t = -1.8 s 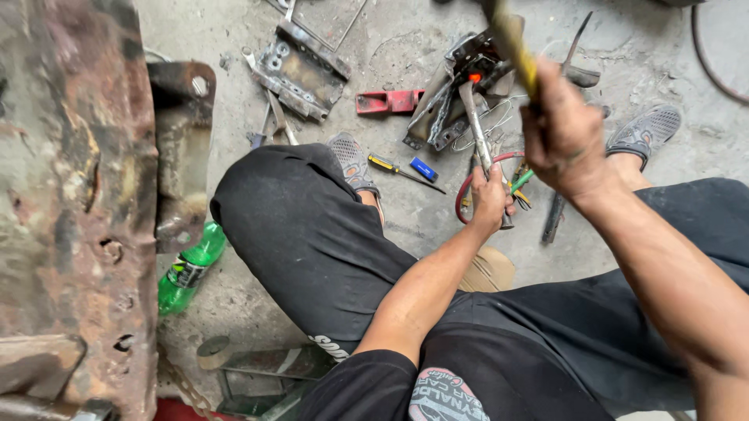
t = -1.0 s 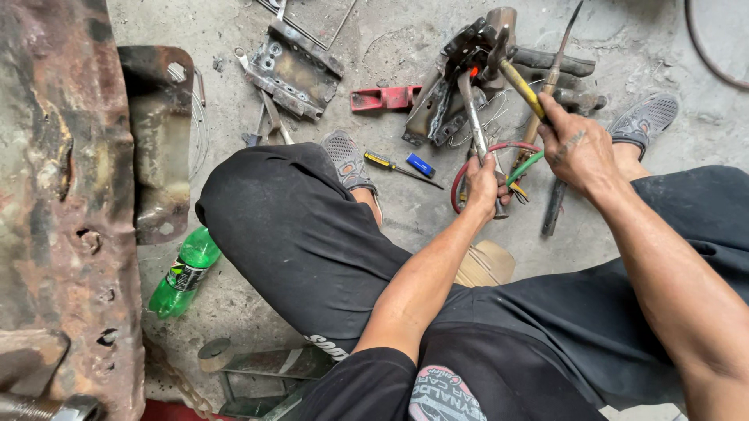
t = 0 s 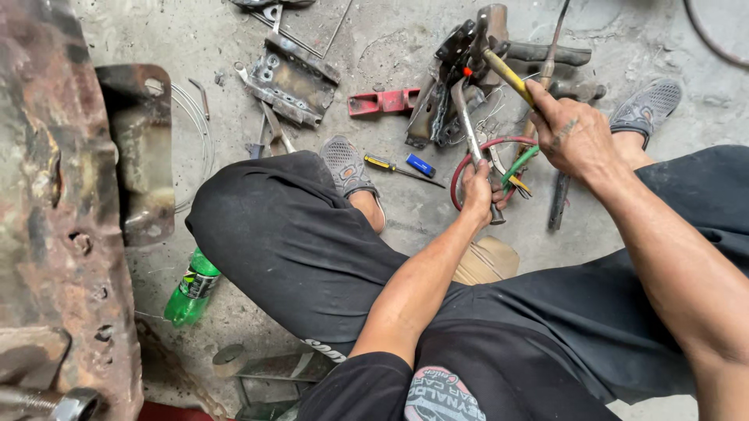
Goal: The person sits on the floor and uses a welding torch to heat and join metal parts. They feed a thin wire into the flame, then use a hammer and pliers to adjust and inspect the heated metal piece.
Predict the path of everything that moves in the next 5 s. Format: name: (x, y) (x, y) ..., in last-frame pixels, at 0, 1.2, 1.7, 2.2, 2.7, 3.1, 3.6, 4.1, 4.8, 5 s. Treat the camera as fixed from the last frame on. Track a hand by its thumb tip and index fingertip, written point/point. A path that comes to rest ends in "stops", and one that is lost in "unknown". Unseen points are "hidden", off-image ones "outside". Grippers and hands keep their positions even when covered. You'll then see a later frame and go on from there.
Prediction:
yellow-handled hammer: (510, 77) (519, 80) (502, 68) (498, 102) (537, 83) (522, 84) (541, 109) (539, 146) stops
steel pry bar: (472, 140) (461, 139) (468, 134) (467, 137) (445, 141) (439, 142) (371, 122) (361, 95) stops
locking pliers: (506, 173) (506, 173) (506, 173) (506, 173) (506, 173) (506, 173) (506, 173) (503, 147) (496, 137) (485, 158)
left hand: (482, 159)/(488, 167) (470, 156)/(477, 163) (479, 151)/(485, 156) (479, 153)/(484, 160) (457, 158)/(462, 168) (458, 162)/(454, 175) (383, 149)/(374, 146) (373, 139)/(361, 122) (458, 179)/(441, 167) (467, 189)/(456, 189)
right hand: (534, 118)/(532, 83) (538, 121)/(538, 87) (527, 111)/(522, 71) (522, 136)/(516, 107) (540, 104)/(543, 90) (529, 108)/(536, 86) (540, 146)/(555, 121) (479, 175)/(485, 179) (481, 182)/(494, 174) (484, 197)/(490, 187)

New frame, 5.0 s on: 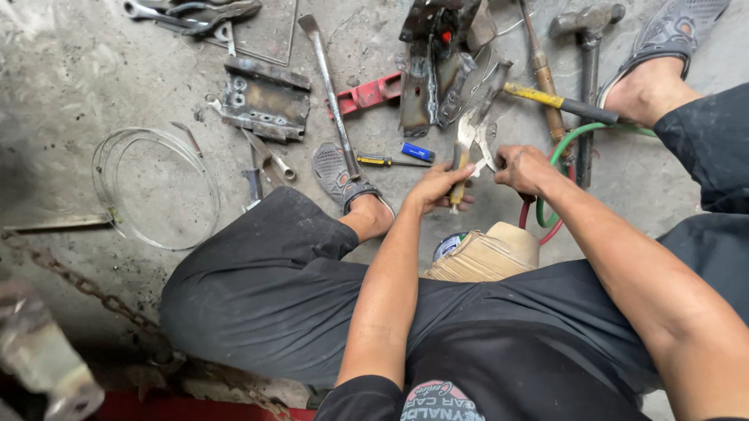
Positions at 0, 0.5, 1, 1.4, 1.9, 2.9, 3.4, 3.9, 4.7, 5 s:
locking pliers: (470, 150) (425, 181) (423, 171) (435, 165) (439, 152) (428, 139) (423, 136) (427, 138) (394, 131) (393, 139)
large welded metal bracket: (433, 63) (433, 63) (433, 63) (436, 53) (433, 70) (426, 61) (425, 61) (432, 65) (406, 51) (406, 48)
left hand: (471, 169)/(462, 167) (430, 171)/(439, 158) (422, 143)/(429, 137) (427, 130)/(434, 128) (446, 161)/(456, 164) (461, 171)/(457, 157) (457, 169)/(454, 157) (453, 176)/(454, 167) (399, 139)/(409, 136) (405, 139)/(416, 135)
right hand: (489, 177)/(495, 163) (444, 169)/(442, 158) (473, 161)/(474, 141) (605, 104)/(587, 73) (626, 132)/(609, 92) (652, 178)/(637, 156) (628, 156)/(616, 137) (597, 144)/(590, 126) (575, 141)/(574, 123) (578, 116)/(575, 94)

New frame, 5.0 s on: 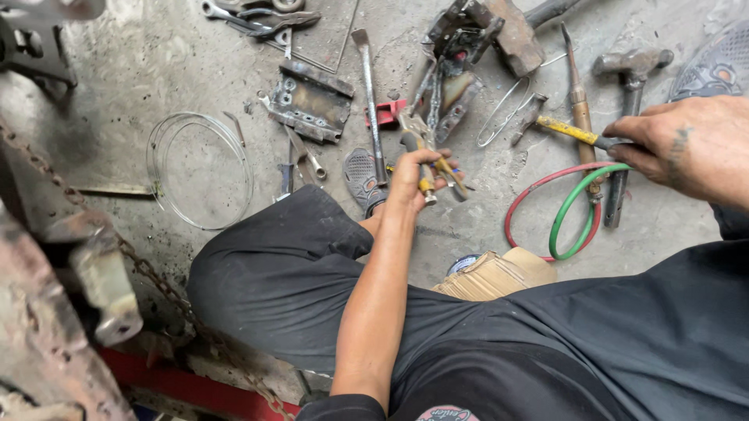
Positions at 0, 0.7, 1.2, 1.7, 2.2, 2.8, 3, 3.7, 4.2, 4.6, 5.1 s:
locking pliers: (424, 152) (481, 184) (438, 170) (436, 153) (427, 157) (470, 132) (482, 104) (465, 119) (431, 113) (455, 106) (468, 106)
large welded metal bracket: (449, 70) (450, 68) (450, 68) (450, 68) (450, 68) (503, 38) outside (518, 18) (500, 28) (511, 27) (514, 22)
left hand: (436, 155)/(448, 152) (497, 199)/(485, 172) (452, 179)/(447, 154) (450, 182)/(441, 134) (436, 143)/(444, 132) (476, 148)/(484, 120) (478, 129)/(491, 98) (464, 136)/(475, 106) (436, 122)/(443, 94) (458, 118)/(464, 86) (467, 130)/(466, 90)
right hand: (611, 154)/(610, 132) (643, 157)/(645, 140) (626, 143)/(619, 110) (656, 132)/(653, 86) (699, 163)/(702, 119) (736, 200)/(736, 142) outside (739, 182)/(741, 144) (738, 171)/(742, 135) (605, 185)/(604, 158) (418, 153)/(416, 121)

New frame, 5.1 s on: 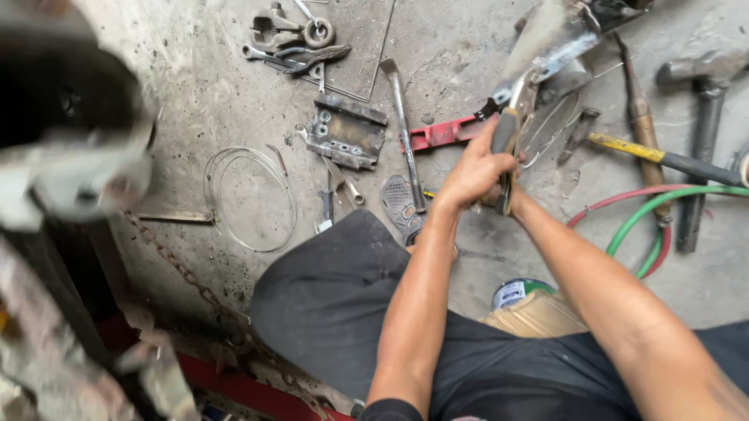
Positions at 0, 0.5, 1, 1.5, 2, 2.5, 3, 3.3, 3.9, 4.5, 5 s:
locking pliers: (511, 134) (503, 119) (506, 120) (506, 120) (493, 140) (486, 164) (495, 175) (496, 170) (490, 166) stops
large welded metal bracket: (562, 35) (556, 46) (560, 32) (561, 29) (563, 30) (558, 40) (550, 52) (555, 49) (547, 40) (550, 41) (563, 34)
red metal block: (442, 133) (442, 133) (465, 142) (479, 102) (477, 98) (499, 133) stops
left hand: (511, 162)/(509, 117) (510, 173)/(513, 126) (509, 165)/(514, 122) (513, 164)/(515, 125) (490, 167)/(490, 125) (477, 170)/(481, 142) (483, 173)/(484, 148) (480, 173)/(484, 145) (484, 172)/(485, 144) (477, 173)/(481, 144) (476, 170)/(483, 140)
right hand: (458, 186)/(455, 151) (458, 129)/(455, 113) (499, 143)/(483, 138) (506, 139)/(504, 129) (505, 163)/(507, 131) (551, 178)/(545, 154) (570, 185)/(558, 165) (561, 189)/(551, 172) (557, 202)/(547, 186) (552, 202)/(540, 187) (548, 208)/(537, 192)

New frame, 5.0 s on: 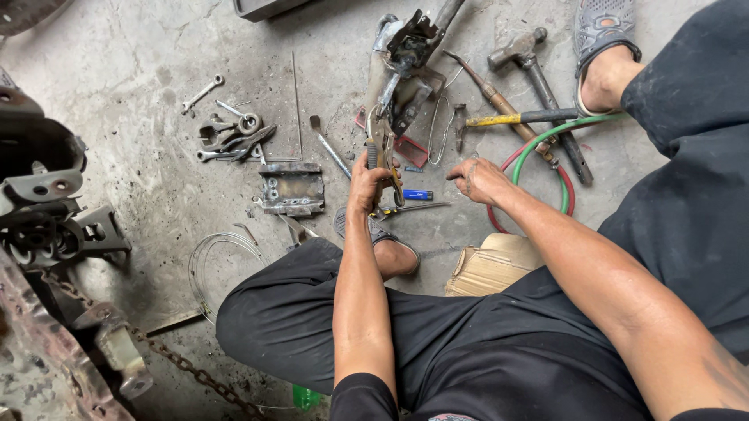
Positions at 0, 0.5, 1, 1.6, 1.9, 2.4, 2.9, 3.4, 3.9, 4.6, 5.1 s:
yellow-handled hammer: (509, 118) (509, 118) (505, 120) (491, 121) (464, 169) stops
locking pliers: (380, 154) (384, 169) (453, 214) (437, 208) stops
large welded metal bracket: (400, 61) (396, 76) stops
blue lighter: (418, 194) (418, 194) (418, 194) (433, 189) (441, 186) (456, 181) (467, 127) (467, 137) (448, 135) (277, 172) (210, 404)
brass welding torch with hoses: (502, 105) (502, 105) (502, 105) (502, 105) (504, 107) (522, 98) (510, 84) (479, 99) (464, 127) (328, 157) (259, 284)
left hand: (388, 172)/(386, 150) (389, 185)/(387, 158) (465, 220)/(462, 216) (422, 196)/(423, 192) (431, 197)/(425, 183) (459, 187)/(453, 177) (495, 124)/(485, 91) (499, 131)/(497, 116) (475, 134)/(474, 122) (304, 145)/(312, 154) (102, 412)/(167, 337)
right hand: (456, 182)/(446, 175) (460, 180)/(450, 173) (506, 132)/(507, 118) (507, 140)/(521, 129) (504, 124)/(509, 118) (514, 128)/(533, 110) (504, 126)/(492, 102) (500, 161)/(488, 142) (525, 141)/(524, 131) (567, 92)/(563, 86) (651, 45)/(614, 30)

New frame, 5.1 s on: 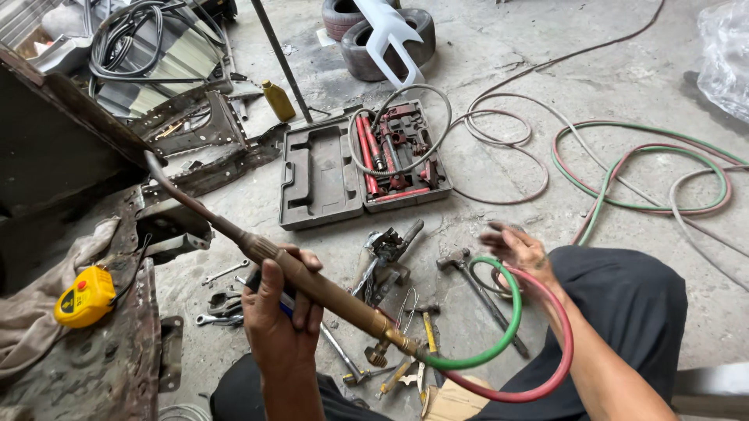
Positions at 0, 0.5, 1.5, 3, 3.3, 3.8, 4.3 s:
blue lighter: (284, 306) (199, 280) (344, 273) hidden (400, 281) (412, 307) (295, 263)
brass welding torch with hoses: (309, 283) (253, 261) (376, 273) (437, 229) (419, 230) (401, 261) (407, 279)
left hand: (264, 267)/(293, 253) (216, 247)/(218, 242) (355, 251)/(356, 253) (462, 254)/(455, 252) (412, 271)/(415, 274) (419, 295)/(424, 298) (287, 254)/(287, 248)
right hand: (502, 238)/(487, 234) (418, 323)/(430, 350) (444, 295)/(445, 282) (433, 264)/(425, 227) (445, 276)/(433, 231) (428, 299)/(416, 267) (466, 321)/(442, 286)

